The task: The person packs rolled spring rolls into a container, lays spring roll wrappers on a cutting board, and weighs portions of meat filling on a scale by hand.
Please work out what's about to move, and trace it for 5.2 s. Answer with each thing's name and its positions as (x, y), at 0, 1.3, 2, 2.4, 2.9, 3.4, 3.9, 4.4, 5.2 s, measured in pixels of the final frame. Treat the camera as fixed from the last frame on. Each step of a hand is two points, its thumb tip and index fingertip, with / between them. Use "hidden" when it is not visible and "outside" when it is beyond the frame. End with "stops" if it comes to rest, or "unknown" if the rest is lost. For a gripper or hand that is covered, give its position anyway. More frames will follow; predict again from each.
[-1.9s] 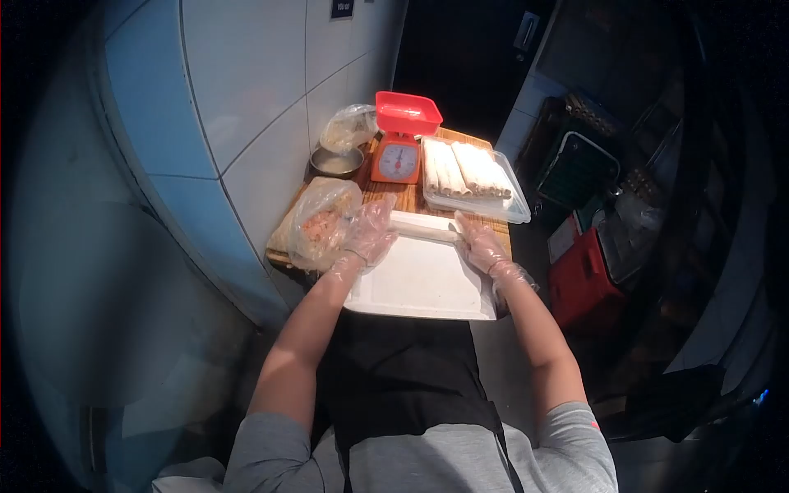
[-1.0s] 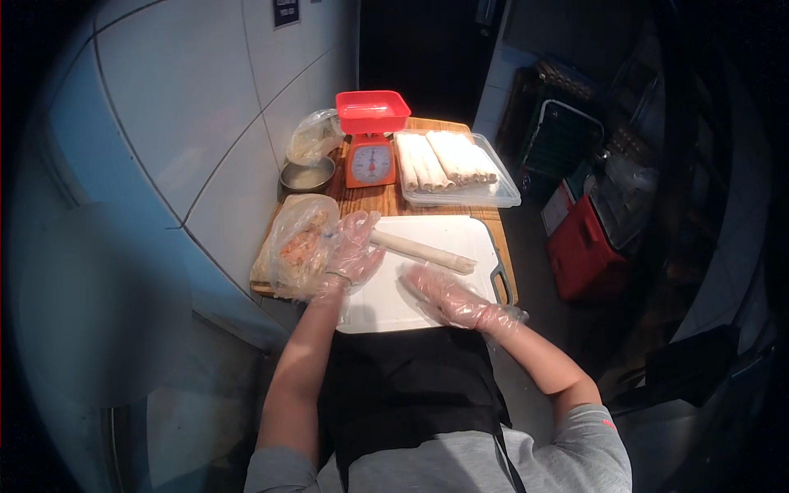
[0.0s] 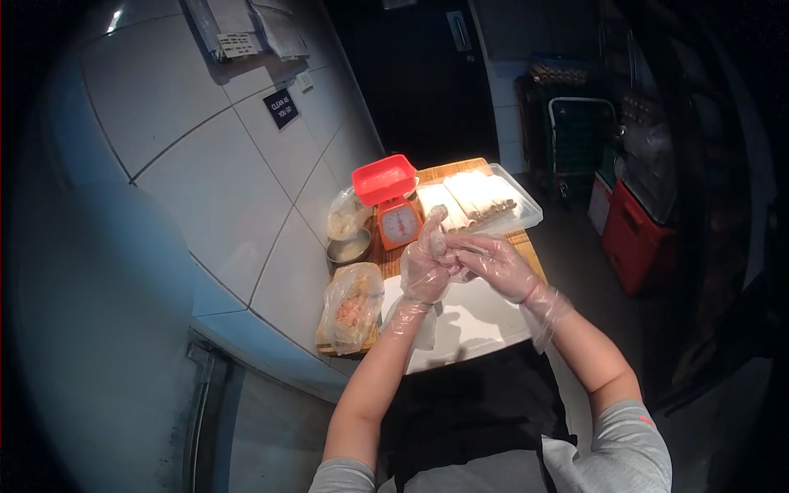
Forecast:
rolled spring roll: (454, 259) (444, 257) hidden hidden hidden (478, 314) (477, 318) (477, 327) (462, 291)
left hand: (461, 250)/(441, 211) (469, 266)/(426, 215) (464, 266)/(431, 215) (474, 253)/(448, 213) (496, 238)/(490, 222) (443, 286)/(441, 273) (451, 297)/(457, 272) (453, 313)/(460, 294) (478, 342)/(477, 312)
right hand: (460, 257)/(446, 242) (449, 284)/(435, 260) (435, 277)/(435, 266) (462, 307)/(455, 259) (469, 298)/(464, 264) (450, 302)/(445, 290) (448, 321)/(440, 308) (456, 340)/(444, 329) (445, 254)/(451, 246)

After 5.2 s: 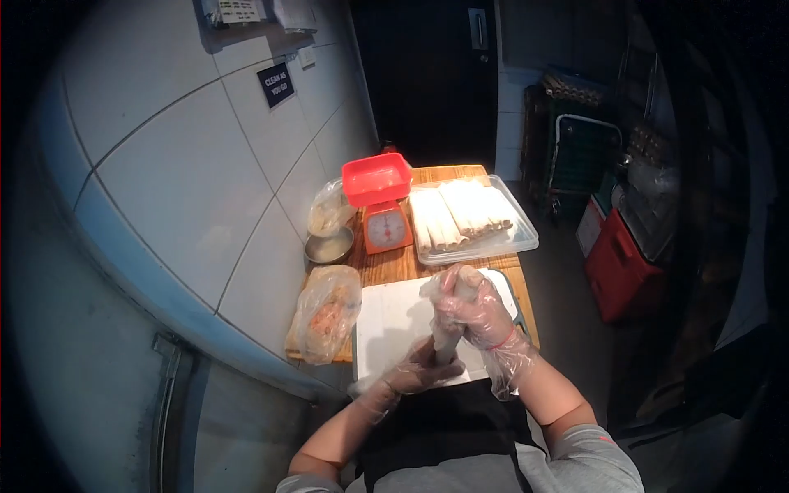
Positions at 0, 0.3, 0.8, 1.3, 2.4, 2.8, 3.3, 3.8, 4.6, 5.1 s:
rolled spring roll: (449, 327) (444, 321) (428, 322) (424, 325) (423, 326) (423, 328) (416, 329) (426, 312) (398, 321) (463, 233)
left hand: (456, 375)/(458, 342) (419, 345)/(414, 322) (457, 331)/(465, 309) (462, 325)/(466, 308) (467, 327)/(464, 282) (468, 327)/(470, 287) (464, 328)/(458, 281) (411, 328)/(407, 294) (387, 333)/(374, 303) (336, 357)/(338, 351)
right hand: (440, 297)/(447, 286) (507, 256)/(515, 252) (482, 323)/(483, 312) (475, 319)/(477, 314) (473, 324)/(468, 303) (472, 337)/(474, 310) (478, 326)/(484, 288) (453, 319)/(450, 297) (419, 333)/(409, 311) (455, 223)/(458, 217)

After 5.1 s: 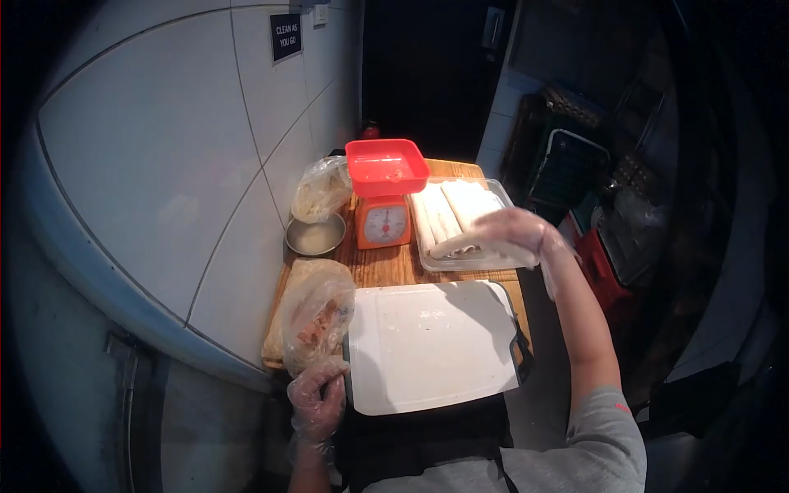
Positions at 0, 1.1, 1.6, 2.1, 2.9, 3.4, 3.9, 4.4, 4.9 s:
rolled spring roll: (483, 246) (468, 267) (434, 226) (439, 214) (461, 212) (441, 214) (444, 219) (453, 219) (455, 216)
left hand: (336, 378)/(340, 372) (467, 235)/(470, 233) (446, 196)/(452, 195) (454, 199)/(436, 196) (480, 247)/(452, 221) (456, 183)/(443, 187) (454, 214)/(440, 204) (465, 227)/(440, 221) (448, 237)/(440, 224)
right hand: (480, 235)/(477, 227) (515, 302)/(510, 291) (495, 329)/(494, 322) (498, 330)/(495, 324) (498, 328)/(494, 323) (497, 328)/(493, 324) (495, 329)/(492, 326) (496, 330)/(492, 326) (470, 250)/(478, 235)

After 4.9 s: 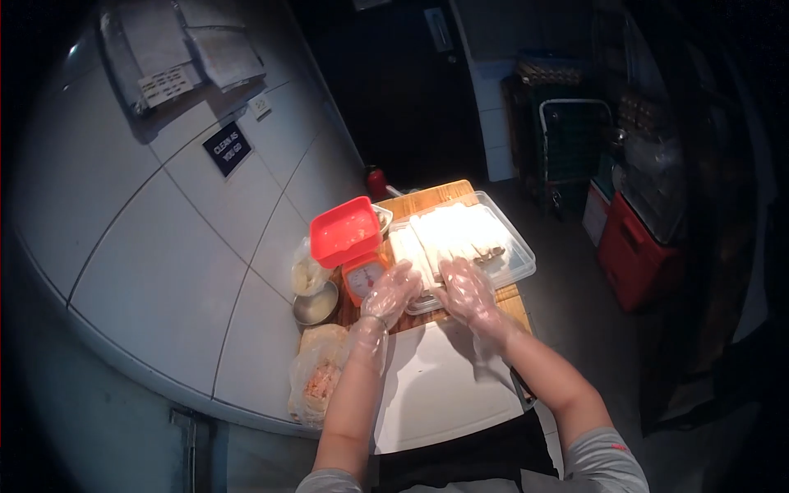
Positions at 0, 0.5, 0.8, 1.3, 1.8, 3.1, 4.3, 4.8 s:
rolled spring roll: (423, 255) (420, 255) (422, 283) (428, 406) (424, 376) (430, 401) (424, 405) (420, 406)
left hand: (417, 279)/(413, 267) (388, 315)/(388, 296) (401, 318)/(375, 277) (396, 415)/(395, 386) (425, 380)/(412, 353) (438, 418)/(427, 387) (412, 419)/(410, 404) (411, 418)/(408, 406)
right hand: (441, 286)/(445, 269) (424, 276)/(427, 268) (415, 280)/(427, 291) (479, 392)/(469, 373) (428, 376)/(433, 341) (436, 424)/(437, 383) (427, 420)/(419, 397) (423, 412)/(424, 404)

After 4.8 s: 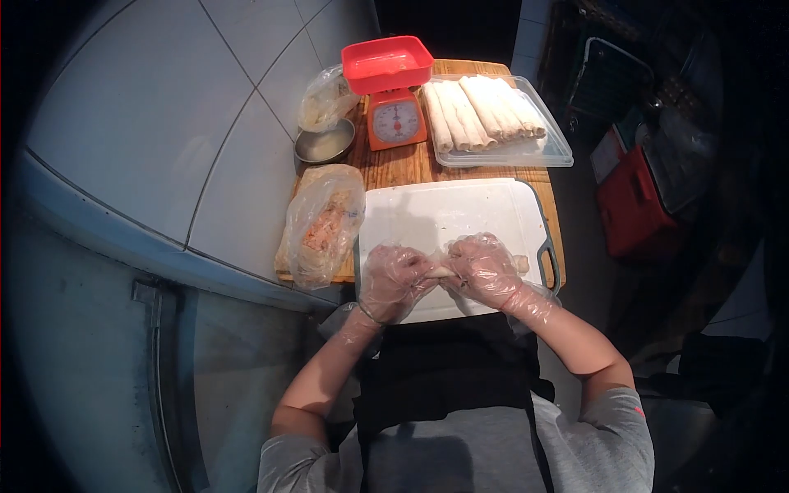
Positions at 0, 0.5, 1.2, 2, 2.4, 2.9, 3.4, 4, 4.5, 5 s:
rolled spring roll: (454, 267) (456, 270) (471, 271) (469, 269) (457, 269) (463, 268) (456, 270) stops
left hand: (432, 283)/(432, 267) (435, 285)/(434, 264) (466, 282)/(467, 266) (482, 281)/(480, 266) (433, 287)/(435, 265) (455, 280)/(457, 267) (417, 285)/(413, 260) (409, 288)/(406, 265) (401, 283)/(400, 264) (401, 287)/(399, 269)
right hand: (447, 279)/(449, 269) (461, 281)/(462, 264) (487, 279)/(484, 259) (508, 275)/(506, 258) (497, 278)/(493, 259) (481, 274)/(484, 268) (435, 289)/(432, 263) (434, 281)/(429, 264) (432, 282)/(432, 270) (417, 281)/(420, 271)

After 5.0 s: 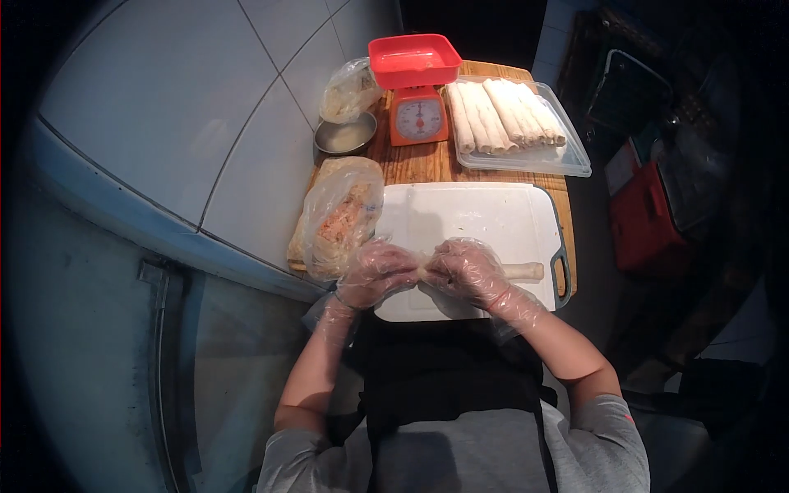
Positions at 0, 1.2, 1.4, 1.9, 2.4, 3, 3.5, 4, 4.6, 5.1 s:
rolled spring roll: (470, 270) (470, 272) (471, 272) (470, 273) (468, 253) (470, 256) (476, 254) (475, 226) (527, 215) (505, 113)
left hand: (415, 284)/(414, 266) (410, 280)/(412, 267) (411, 277)/(413, 266) (411, 277)/(418, 261) (412, 275)/(415, 241) (412, 268)/(410, 246) (430, 275)/(438, 239) (434, 247)/(443, 223) (424, 224)/(419, 195) (420, 223)/(421, 199)
right hand: (431, 279)/(435, 269) (453, 284)/(451, 265) (434, 285)/(431, 270) (461, 286)/(454, 257) (470, 257)/(470, 246) (466, 267)/(461, 244) (447, 317)/(443, 260) (488, 241)/(488, 216) (527, 199)/(512, 203) (506, 93)/(515, 95)

